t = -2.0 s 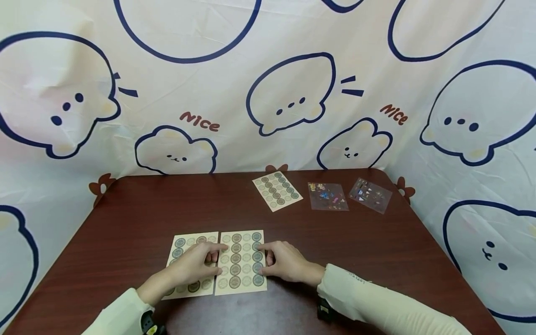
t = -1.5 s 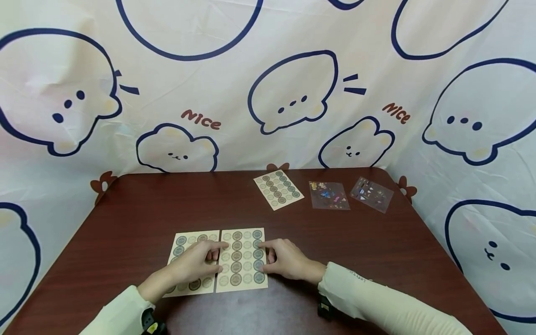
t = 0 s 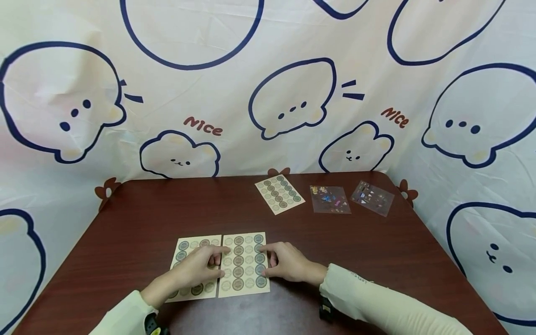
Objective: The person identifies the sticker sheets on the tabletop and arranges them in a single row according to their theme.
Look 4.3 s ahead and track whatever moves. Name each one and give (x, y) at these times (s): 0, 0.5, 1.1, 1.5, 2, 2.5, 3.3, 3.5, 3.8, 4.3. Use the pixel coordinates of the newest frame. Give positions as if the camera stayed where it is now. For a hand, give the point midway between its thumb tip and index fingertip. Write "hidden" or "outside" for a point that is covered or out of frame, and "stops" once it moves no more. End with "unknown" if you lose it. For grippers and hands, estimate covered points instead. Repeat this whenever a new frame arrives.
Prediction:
left hand: (223, 261) (222, 261) (223, 256) (223, 247) (225, 240) (229, 232) (236, 219) (239, 217) (242, 212) (245, 206)
right hand: (253, 261) (253, 261) (254, 259) (259, 252) (264, 244) (269, 233) (278, 218) (280, 215) (283, 209) (287, 202)

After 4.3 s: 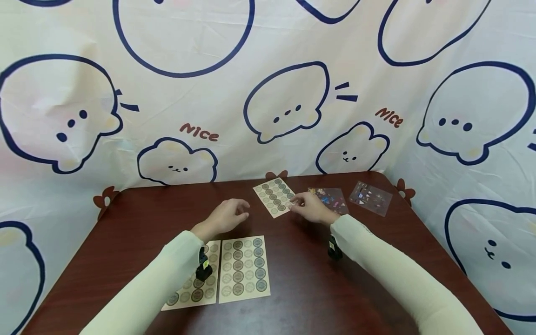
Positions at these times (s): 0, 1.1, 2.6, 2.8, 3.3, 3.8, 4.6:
cream sheet of round stickers: (277, 197) (277, 198) (270, 209) stops

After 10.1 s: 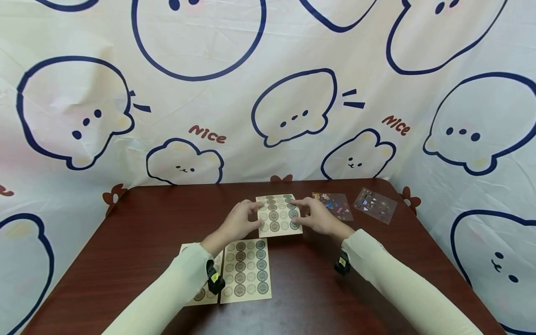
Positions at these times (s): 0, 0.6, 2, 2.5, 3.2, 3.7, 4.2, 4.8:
cream sheet of round stickers: (279, 215) (280, 220) (287, 236) (289, 243) (291, 254) (293, 262) stops
left hand: (260, 213) (260, 219) (267, 234) (268, 241) (270, 251) (270, 262) (271, 264) (271, 266)
right hand: (286, 211) (288, 217) (295, 234) (297, 241) (299, 253) (300, 261) (301, 264) (301, 265)

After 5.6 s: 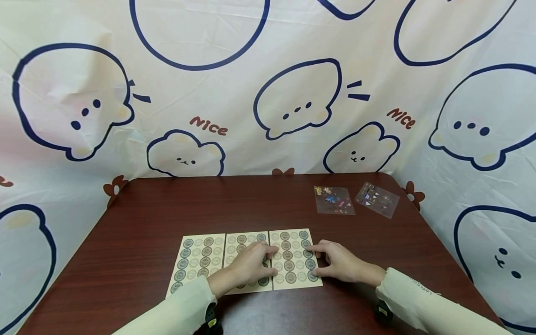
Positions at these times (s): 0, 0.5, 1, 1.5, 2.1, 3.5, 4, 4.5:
left hand: (271, 266) (271, 266) (269, 268) (273, 253) (275, 235) (278, 213) (280, 209) (276, 208)
right hand: (302, 261) (302, 262) (302, 260) (305, 251) (311, 233) (330, 206) (337, 202) (341, 203)

